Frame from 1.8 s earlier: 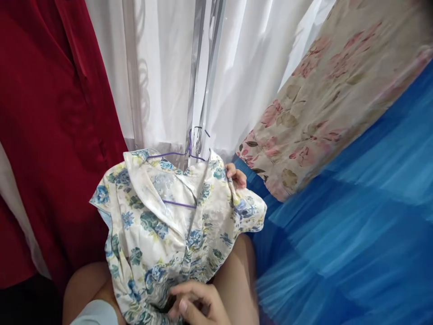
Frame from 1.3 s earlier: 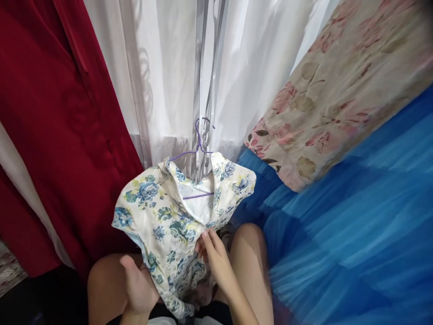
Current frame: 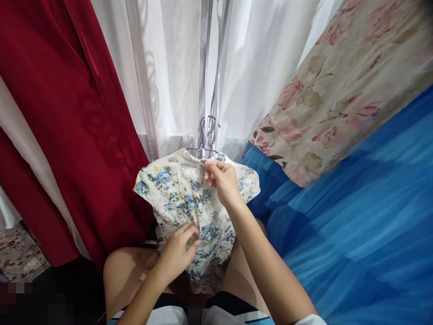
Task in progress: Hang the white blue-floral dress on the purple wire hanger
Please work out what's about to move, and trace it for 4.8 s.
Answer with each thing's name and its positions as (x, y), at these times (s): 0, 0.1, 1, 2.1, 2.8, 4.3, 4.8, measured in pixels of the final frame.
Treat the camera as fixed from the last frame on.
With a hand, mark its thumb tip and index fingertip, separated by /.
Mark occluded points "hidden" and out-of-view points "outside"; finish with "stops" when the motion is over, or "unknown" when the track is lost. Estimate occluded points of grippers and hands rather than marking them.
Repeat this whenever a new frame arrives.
white blue-floral dress: (196, 217) (199, 219) (207, 220) (219, 210) (205, 197) (202, 222) (204, 226)
purple wire hanger: (202, 151) (202, 151) (202, 151) (202, 151) (202, 151) (230, 146) (216, 152)
left hand: (197, 237)/(201, 236) (192, 211)/(198, 201) (167, 187)/(167, 192) (201, 217)/(204, 215) (158, 153)/(161, 152) unknown
right hand: (206, 163)/(205, 169) (205, 168)/(204, 173) (210, 211)/(212, 217) (234, 159)/(232, 160) (227, 163)/(222, 160) (253, 195)/(259, 161) (258, 201)/(260, 175)

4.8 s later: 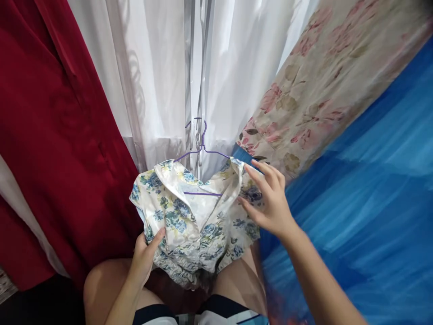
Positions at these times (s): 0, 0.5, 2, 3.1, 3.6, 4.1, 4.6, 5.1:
white blue-floral dress: (193, 230) (186, 233) (205, 213) (219, 224) (209, 272) (199, 255) (186, 219) (187, 213)
left hand: (164, 230)/(161, 222) (160, 238)/(148, 227) (200, 172)/(203, 169) (195, 205)/(200, 208) (205, 242)/(210, 242) (157, 226)/(159, 232) (142, 179)/(147, 177) (139, 176)/(146, 172)
right hand: (244, 203)/(244, 177) (196, 239)/(200, 246) (208, 178)/(206, 187) (232, 225)/(234, 233) (211, 255)/(208, 249) (235, 224)/(230, 213) (218, 195)/(214, 184) (216, 185)/(215, 187)

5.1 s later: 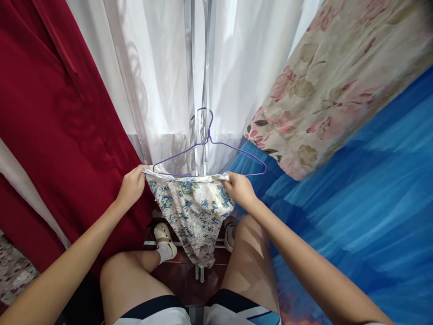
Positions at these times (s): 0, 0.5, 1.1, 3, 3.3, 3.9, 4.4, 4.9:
white blue-floral dress: (194, 209) (185, 213) (208, 215) hidden (195, 225) (187, 223) (189, 213) (190, 217)
purple wire hanger: (209, 150) (209, 150) (209, 150) hidden hidden (192, 148) stops
left hand: (144, 173)/(152, 169) (163, 155)/(170, 148) (164, 159)/(164, 157) unknown
right hand: (223, 180)/(222, 183) (219, 189)/(218, 194) (255, 174)/(250, 175) (235, 294)/(210, 274) (219, 262)/(213, 253) (205, 232)/(205, 244) (200, 257)/(204, 266) (195, 163)/(192, 172)

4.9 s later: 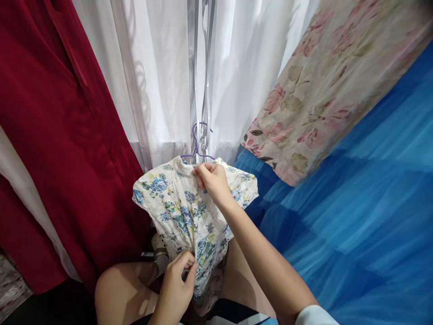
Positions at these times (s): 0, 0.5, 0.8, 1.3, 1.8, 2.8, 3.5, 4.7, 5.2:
white blue-floral dress: (193, 221) (194, 222) (193, 214) (188, 209) (210, 232) (222, 225) (193, 210) hidden (141, 236)
purple wire hanger: (197, 156) (197, 156) (197, 156) (197, 156) (197, 156) (197, 156) (197, 156) hidden (189, 172)
left hand: (197, 263)/(196, 271) (193, 176)/(196, 175) (189, 173)/(191, 174) (128, 164)/(131, 164) (182, 223)/(185, 230) (193, 238)/(190, 235) (149, 170)/(155, 169) unknown
right hand: (198, 169)/(195, 177) (196, 182)/(201, 192) (193, 185)/(196, 194) (190, 221)/(191, 226) (211, 247)/(209, 249) (235, 157)/(232, 167) (218, 177)/(212, 175) (218, 267)/(190, 207) (224, 217)/(229, 178)

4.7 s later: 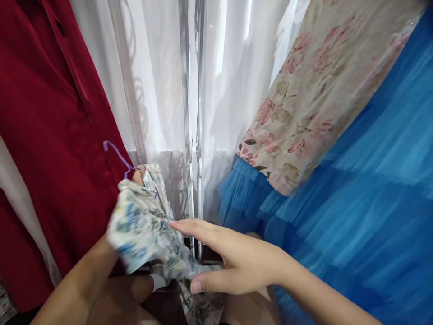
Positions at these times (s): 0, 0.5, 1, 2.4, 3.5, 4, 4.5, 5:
white blue-floral dress: hidden (127, 252) (184, 237) (200, 224) (195, 220) (211, 228) (245, 250) (201, 296)
purple wire hanger: hidden (176, 185) (197, 164) (201, 169) stops
right hand: (199, 286)/(173, 222) (214, 230)/(218, 190) (238, 202)/(235, 171) (211, 246)/(212, 261) (213, 201)/(216, 212) (235, 231)/(236, 243) (241, 249)/(220, 246) (206, 299)/(198, 291)

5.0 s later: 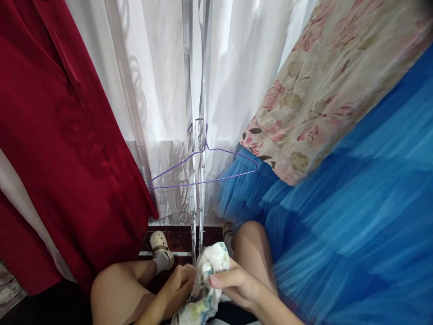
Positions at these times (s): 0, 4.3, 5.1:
white blue-floral dress: (206, 284) (187, 232) (186, 226)
left hand: (198, 283)/(194, 302) (185, 285)/(182, 266) (201, 268)/(202, 277)
right hand: (214, 289)/(204, 281) (206, 255)/(206, 264) (207, 225)/(205, 234)

